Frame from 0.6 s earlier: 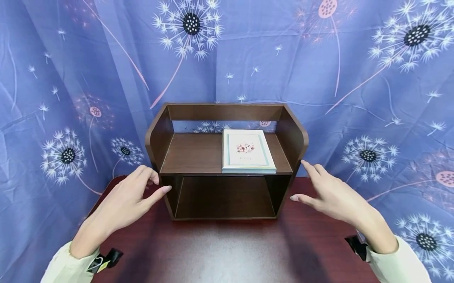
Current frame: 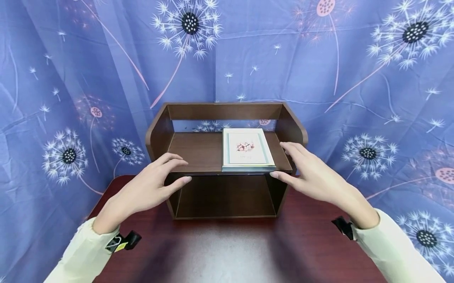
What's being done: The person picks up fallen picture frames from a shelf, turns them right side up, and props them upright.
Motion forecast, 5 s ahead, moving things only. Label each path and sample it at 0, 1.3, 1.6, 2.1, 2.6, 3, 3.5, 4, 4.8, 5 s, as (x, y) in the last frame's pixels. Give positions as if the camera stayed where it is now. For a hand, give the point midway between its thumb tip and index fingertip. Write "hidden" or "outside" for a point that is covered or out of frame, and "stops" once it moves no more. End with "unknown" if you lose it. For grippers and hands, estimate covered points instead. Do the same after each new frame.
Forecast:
white and pale blue picture frame: (247, 149) (248, 148) (247, 148) (247, 149) (247, 147) (246, 143) (246, 133) (246, 125) stops
left hand: (191, 173) (227, 148) (229, 153) (225, 157) (225, 155) (231, 146) (227, 132) (227, 127) stops
right hand: (279, 158) (261, 141) (262, 138) (263, 131) (267, 134) (272, 130) (274, 122) (271, 109) stops

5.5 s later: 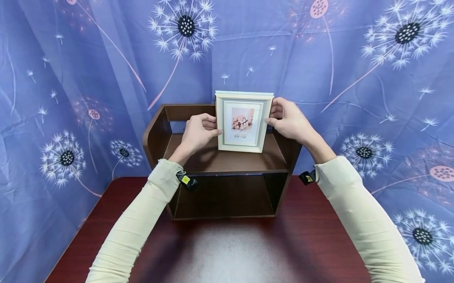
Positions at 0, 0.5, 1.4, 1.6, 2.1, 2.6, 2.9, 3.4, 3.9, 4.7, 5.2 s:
white and pale blue picture frame: (243, 122) (242, 122) (232, 125) (232, 124) (232, 125) (233, 125) (233, 125) (233, 125) (235, 125) (239, 126) (248, 128)
left hand: (223, 126) (223, 124) (228, 115) (231, 115) (228, 111) (230, 97) (239, 102) (241, 104) (243, 103) unknown
right hand: (268, 114) (265, 117) (241, 127) (239, 127) (237, 128) (238, 127) (238, 128) (238, 125) (243, 128) (251, 135) (263, 138)

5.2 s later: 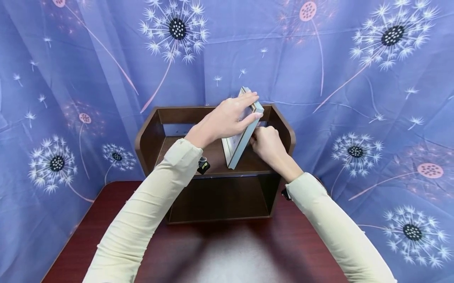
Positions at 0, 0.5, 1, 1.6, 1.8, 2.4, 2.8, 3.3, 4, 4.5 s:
left hand: (262, 105) (269, 108) (270, 109) (241, 103) (233, 112) (229, 124) (229, 125) (227, 126) (218, 133) (222, 141)
right hand: (256, 139) (260, 141) (259, 141) (263, 135) (266, 130) (264, 123) (265, 119) (269, 115) (270, 105) (269, 105)

